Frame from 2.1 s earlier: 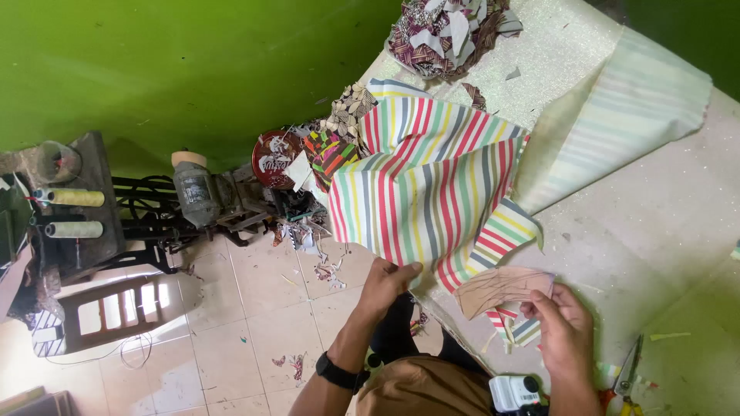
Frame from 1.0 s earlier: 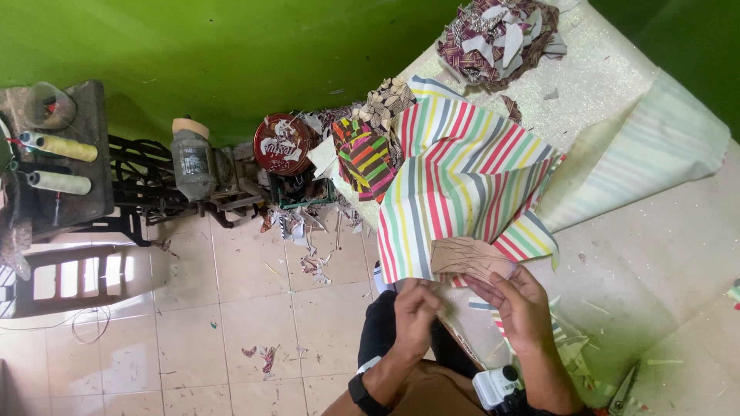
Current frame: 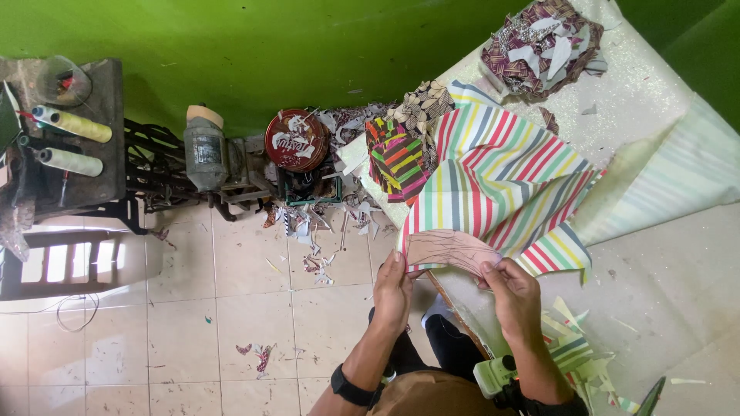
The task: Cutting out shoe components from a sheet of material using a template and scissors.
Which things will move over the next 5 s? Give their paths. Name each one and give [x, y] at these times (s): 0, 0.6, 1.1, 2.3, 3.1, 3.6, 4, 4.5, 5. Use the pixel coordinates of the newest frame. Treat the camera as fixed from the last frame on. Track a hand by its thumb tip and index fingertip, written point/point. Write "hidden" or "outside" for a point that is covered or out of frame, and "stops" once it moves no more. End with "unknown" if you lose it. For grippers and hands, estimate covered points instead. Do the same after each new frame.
striped fabric sheet: [495, 191] [494, 195] [497, 197] [508, 194] [504, 190] [500, 199] [493, 213] stops
curved cardboard template: [451, 248] [448, 256] [451, 255] [448, 251] [450, 238] [450, 237] [442, 252] stops
left hand: [397, 252]/[416, 238] [417, 259]/[431, 252] [400, 262]/[427, 252] [446, 262]/[448, 260] [448, 246]/[449, 235] [441, 244]/[448, 238] [434, 258]/[440, 244] [428, 262]/[429, 249] [427, 260]/[433, 251]
right hand: [486, 265]/[479, 272] [479, 272]/[478, 284] [482, 269]/[476, 275] [475, 264]/[472, 277] [480, 260]/[473, 271] [476, 275]/[434, 288] [504, 293]/[474, 272] [468, 276]/[477, 268] [470, 277]/[480, 274]

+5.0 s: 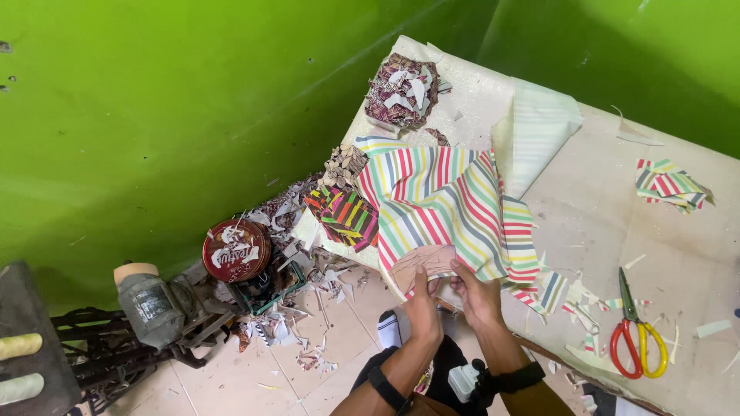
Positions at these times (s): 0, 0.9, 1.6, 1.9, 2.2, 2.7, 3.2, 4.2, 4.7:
striped fabric sheet: [442, 208] [454, 208] [452, 206] [461, 203] [458, 194] [440, 192] [441, 191] [448, 193] [448, 195]
curved cardboard template: [423, 263] [432, 271] [426, 271] [436, 259] [438, 257] [414, 252] [412, 251] [417, 251] [419, 254]
red and yellow scissors: [631, 321] [631, 321] [639, 307] [629, 311] [638, 314] [575, 311] [476, 320] [471, 289] [474, 286]
left hand: [418, 270]/[417, 262] [433, 275]/[424, 267] [431, 274]/[421, 267] [448, 262]/[433, 255] [453, 262]/[438, 254] [427, 256]/[430, 256] [424, 255]/[427, 257] [429, 258]/[432, 262] [429, 261]/[434, 261]
right hand: [455, 265]/[460, 259] [491, 275]/[481, 278] [627, 348]/[649, 337] [612, 347]/[641, 338] [626, 339]/[643, 337] [597, 343]/[550, 319] [495, 351]/[458, 338] [479, 319]/[442, 306] [482, 317]/[444, 310]

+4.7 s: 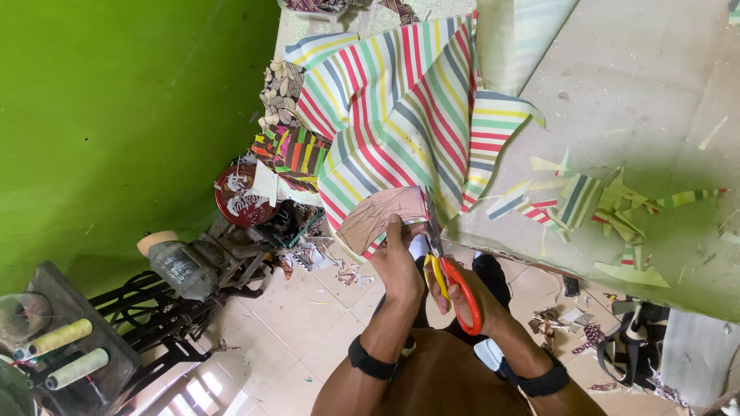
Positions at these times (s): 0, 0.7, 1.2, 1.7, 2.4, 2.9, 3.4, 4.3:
striped fabric sheet: [402, 121] [406, 120] [404, 122] [402, 121] [390, 112] [388, 112] stops
curved cardboard template: [379, 213] [386, 215] [384, 216] [384, 219] [375, 210] [387, 216] [395, 218] [400, 217]
red and yellow scissors: [441, 259] [445, 257] [443, 253] [441, 246] [486, 247] [477, 186] [484, 174] [475, 173]
left hand: [392, 220]/[401, 214] [398, 220]/[409, 220] [397, 222]/[406, 221] [395, 226]/[410, 227] [388, 213]/[402, 217] [400, 216]/[404, 217] [406, 222]/[408, 213] [411, 219]/[413, 216]
right hand: [459, 291]/[423, 273] [451, 276]/[429, 271] [440, 268]/[433, 273] [442, 262]/[436, 268] [518, 247]/[490, 240] [512, 184]/[496, 205] [525, 168]/[501, 195] [506, 178]/[507, 190]

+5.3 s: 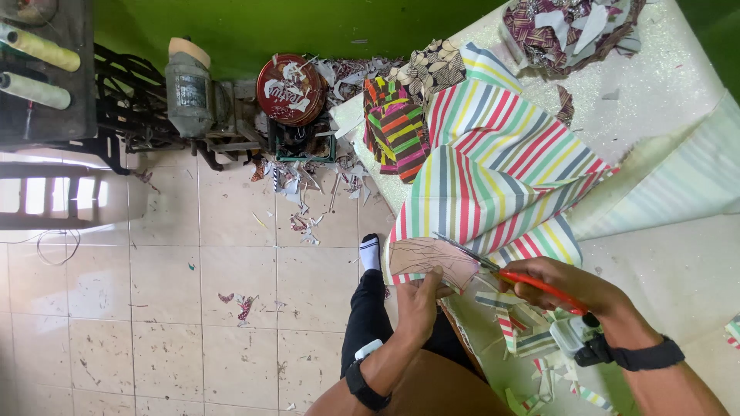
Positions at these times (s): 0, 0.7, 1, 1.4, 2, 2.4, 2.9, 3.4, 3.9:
striped fabric sheet: [491, 173] [504, 162] [505, 161] [505, 164] [504, 164] [500, 161] [506, 157] stops
curved cardboard template: [434, 259] [448, 268] [448, 268] [451, 267] [450, 270] [446, 268] [451, 266] [453, 268] [455, 271]
red and yellow scissors: [502, 272] [503, 263] [501, 258] [497, 256] [492, 251] stops
left hand: [438, 268]/[444, 263] [448, 280]/[452, 270] [448, 279]/[454, 271] [452, 280]/[454, 270] [451, 283]/[452, 271] [449, 278]/[450, 267] [452, 281]/[457, 271] stops
right hand: [513, 287]/[500, 295] [514, 284]/[507, 280] [514, 272]/[510, 272] [508, 263]/[503, 268] [503, 261]/[498, 268] [510, 271]/[507, 266] [519, 271]/[514, 258] [524, 270]/[515, 263] [528, 271]/[514, 265]

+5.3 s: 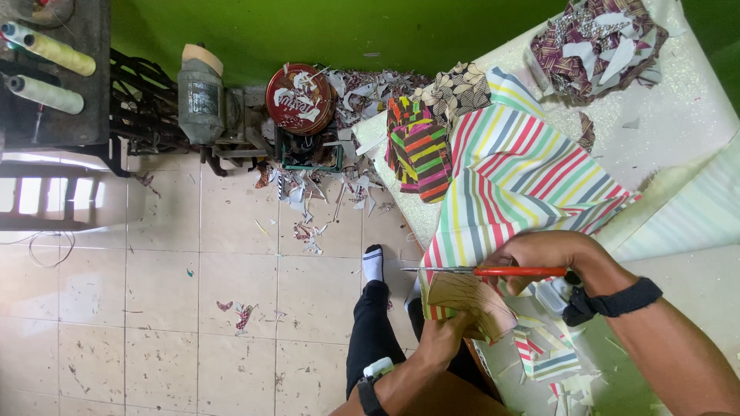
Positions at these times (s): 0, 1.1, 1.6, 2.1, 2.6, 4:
striped fabric sheet: [518, 179] [506, 205] stops
curved cardboard template: [471, 297] [471, 292] [557, 359] outside outside outside
red and yellow scissors: [478, 270] [528, 282] outside outside outside outside
small curved striped fabric piece: hidden [436, 298] [544, 344] outside outside outside
left hand: [469, 312]/[473, 302] [466, 310]/[470, 298] [556, 381]/[565, 374] outside outside outside
right hand: [513, 296]/[497, 285] [558, 353]/[518, 293] [564, 415]/[593, 399] outside outside outside

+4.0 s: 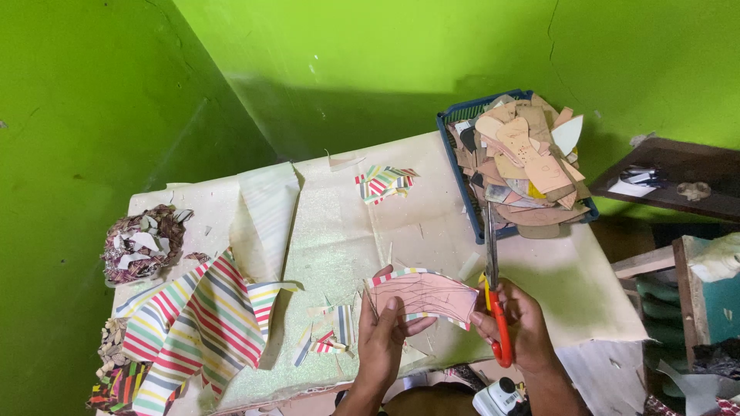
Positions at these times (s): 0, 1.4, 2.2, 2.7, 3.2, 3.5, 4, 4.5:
curved cardboard template: [424, 295] [424, 337] [418, 330] [422, 331] [423, 336] [424, 338] [423, 349] [415, 306]
red and yellow scissors: [494, 291] [481, 307] [464, 302] [480, 302] [482, 303] [481, 306] [487, 305] [466, 314]
small curved striped fabric piece: [419, 284] [422, 321] [432, 336] [431, 344] [433, 348] [433, 352] [435, 363] [431, 309]
left hand: [392, 297]/[390, 269] [427, 337]/[439, 302] [423, 310]/[427, 287] [422, 309]/[425, 282] [425, 317]/[426, 289] [426, 318]/[423, 288] [425, 325]/[422, 306] [400, 287]/[393, 269]
right hand: [475, 318]/[480, 292] [473, 328]/[477, 310] [460, 324]/[463, 299] [459, 317]/[464, 299] [460, 322]/[466, 303] [458, 324]/[467, 304] [461, 328]/[469, 311] [444, 345]/[451, 319]

